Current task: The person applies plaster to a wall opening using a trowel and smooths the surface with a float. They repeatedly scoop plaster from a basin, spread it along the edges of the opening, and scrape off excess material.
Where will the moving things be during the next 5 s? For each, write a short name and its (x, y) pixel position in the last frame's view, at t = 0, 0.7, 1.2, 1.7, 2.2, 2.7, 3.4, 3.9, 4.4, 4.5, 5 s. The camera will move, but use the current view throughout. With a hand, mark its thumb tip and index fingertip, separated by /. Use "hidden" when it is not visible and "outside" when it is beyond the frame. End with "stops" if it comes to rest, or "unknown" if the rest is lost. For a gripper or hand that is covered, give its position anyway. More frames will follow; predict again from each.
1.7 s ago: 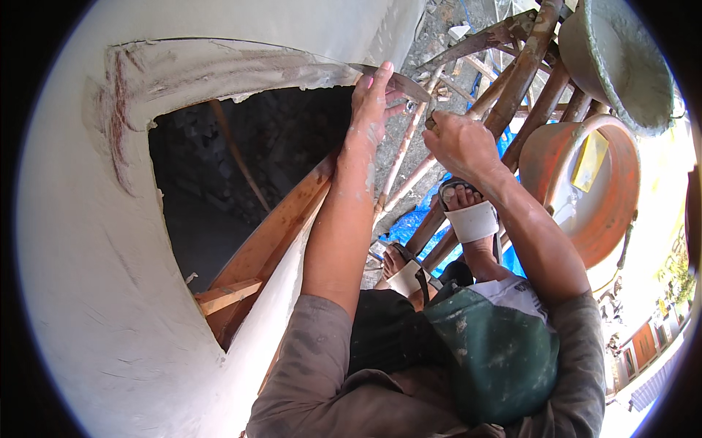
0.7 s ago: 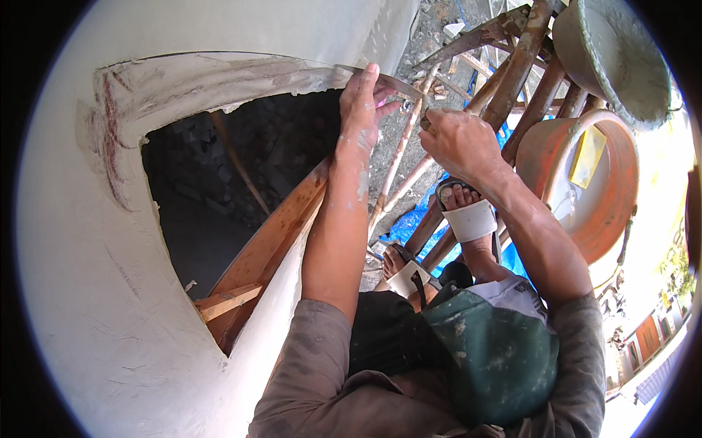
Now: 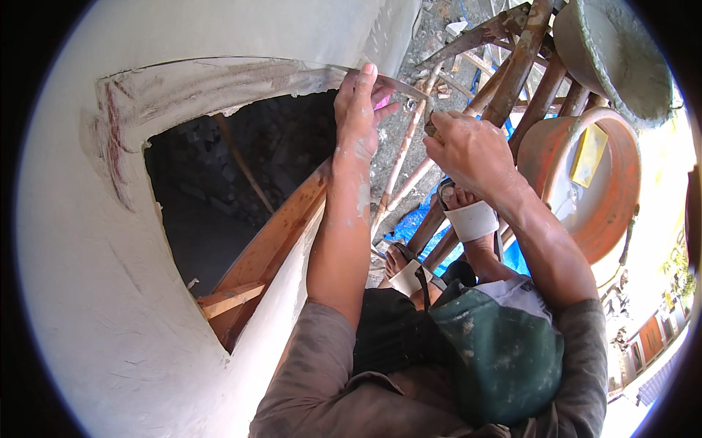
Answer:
pointed metal trowel: (410, 90) (412, 85) (412, 89) (408, 95) (405, 91) (403, 92) (413, 86) (410, 83) (408, 79) (408, 79) (420, 73)
right hand: (433, 139)/(446, 132) (428, 127)/(442, 124) (435, 135)/(447, 128) (421, 140)/(432, 132) (423, 135)/(433, 128) (430, 134)/(429, 130) (441, 131)/(445, 129) (434, 124)/(442, 119) (438, 119)/(443, 113) (439, 117)/(444, 111) (458, 117)/(463, 110)

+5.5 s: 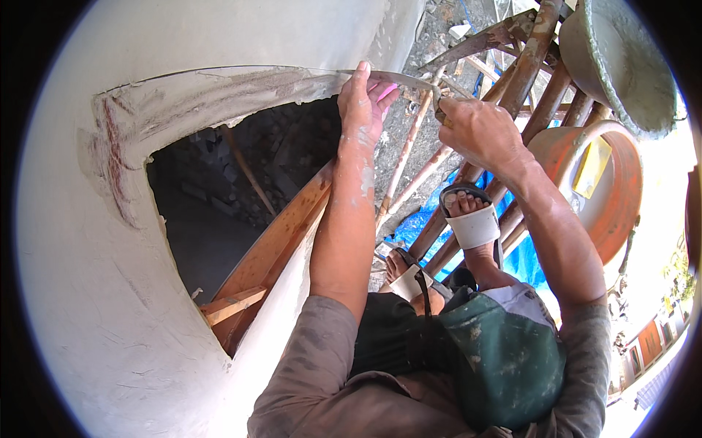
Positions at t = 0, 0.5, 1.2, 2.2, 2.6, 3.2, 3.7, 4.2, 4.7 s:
pointed metal trowel: (416, 82) (422, 96) (411, 97) (415, 92) (413, 88) (416, 85) (418, 84) (432, 84) (417, 83)
right hand: (451, 125)/(456, 118) (458, 140)/(459, 137) (439, 142)/(445, 135) (441, 141)/(451, 134) (444, 135)/(453, 129) (453, 133)/(462, 128) (458, 137)/(470, 132) (477, 150)/(488, 140) (459, 144)/(471, 135)

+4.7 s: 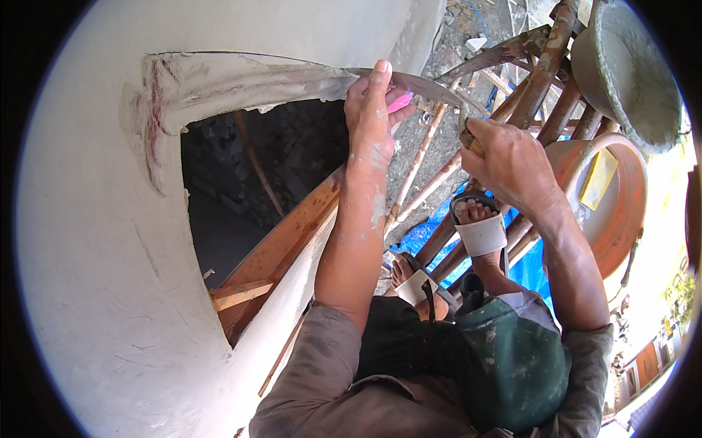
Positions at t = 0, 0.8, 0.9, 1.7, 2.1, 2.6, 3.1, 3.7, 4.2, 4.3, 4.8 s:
pointed metal trowel: (434, 91) (439, 89) (447, 92) (435, 94) (433, 91) (435, 89) (452, 95) (430, 86) (435, 84) (435, 80) (429, 70)
left hand: (377, 64)/(387, 78) (365, 55)/(376, 69) (376, 54)/(382, 71) (374, 61)/(382, 79) (360, 56)/(372, 74) (352, 50)/(365, 66) (354, 44)/(367, 61) (350, 41)/(359, 64) (326, 32)/(347, 58) (321, 28)/(342, 56) (271, 8)/(312, 46)
right hand: (472, 151)/(483, 143) (491, 169)/(502, 152) (500, 174)/(511, 155) (479, 168)/(492, 155) (485, 175)/(496, 157) (494, 180)/(507, 165) (516, 210)/(536, 191) (489, 188)/(506, 171) (500, 201)/(519, 180) (504, 205)/(523, 183) (518, 234)/(544, 202)

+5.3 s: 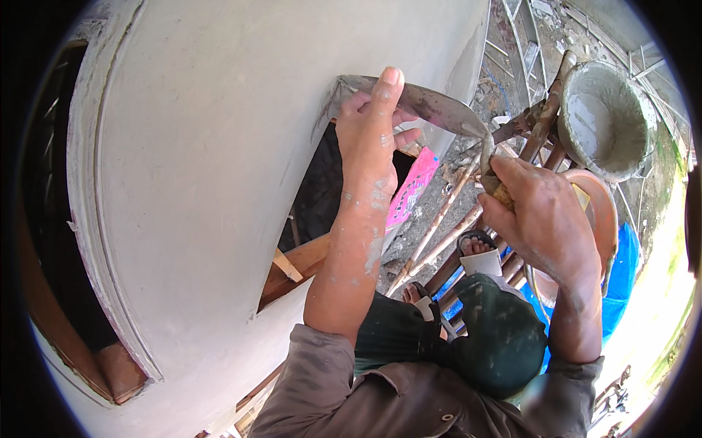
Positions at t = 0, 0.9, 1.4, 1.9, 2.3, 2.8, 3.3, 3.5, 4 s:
pointed metal trowel: (448, 114) (458, 145) (450, 138) (450, 135) (449, 131) (447, 125) (446, 117) (445, 118) (468, 177)
left hand: (384, 71)/(390, 92) (395, 140)/(405, 144) (420, 115)/(421, 126) (418, 109)/(421, 124) (414, 103)/(416, 121) (408, 92)/(414, 114) (401, 81)/(411, 107) (397, 79)/(408, 104) (374, 132)/(394, 137)
right hand: (493, 201)/(508, 186) (486, 210)/(500, 204) unknown

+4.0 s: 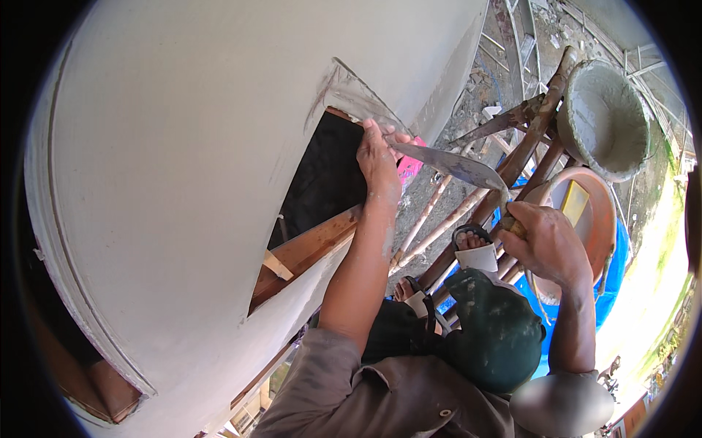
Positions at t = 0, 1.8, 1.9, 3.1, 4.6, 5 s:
pointed metal trowel: (471, 172) (446, 152) (446, 151) (443, 152) (447, 151) (450, 153)
left hand: (369, 123)/(390, 128) (423, 132)/(434, 141) (423, 132)/(434, 141) (426, 132)/(434, 142) (425, 129)/(433, 139) (430, 130)/(437, 141)
right hand: (509, 231)/(519, 223) (455, 186)/(461, 184) (455, 185)/(461, 184) (450, 182)/(457, 182) (456, 185)/(463, 183) (457, 190)/(466, 187)

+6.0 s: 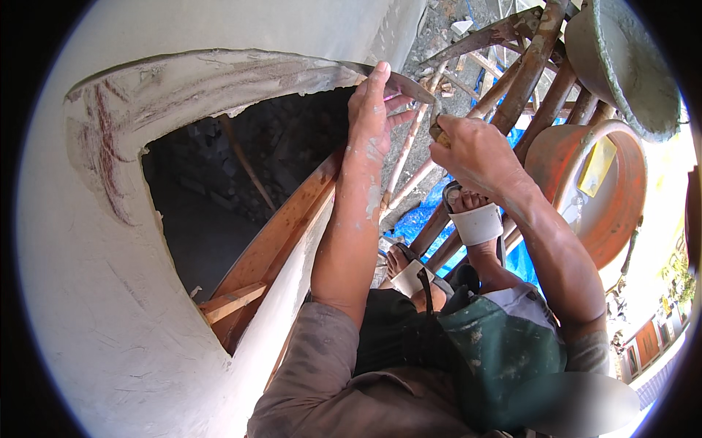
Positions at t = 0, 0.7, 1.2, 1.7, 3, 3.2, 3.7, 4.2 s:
pointed metal trowel: (416, 91) (415, 91) (416, 93) (440, 102) (582, 196) (574, 184) (631, 230) (556, 417)
wooden-handled paintbrush: hidden hidden hidden hidden (587, 273) (589, 267) (591, 252) (240, 221)
left hand: (380, 64)/(394, 78) (378, 64)/(392, 76) (377, 63)/(390, 76) (404, 71)/(416, 84) (395, 183)/(380, 169) (395, 182)/(380, 167) (374, 170)/(358, 158) (339, 220)/(322, 204)
right hand: (445, 143)/(448, 140) (441, 149)/(454, 142) (443, 155)/(457, 147) (465, 164)/(479, 154) (580, 199)/(583, 200) (561, 186)/(573, 186) (602, 229)/(607, 210) (241, 161)/(188, 53)

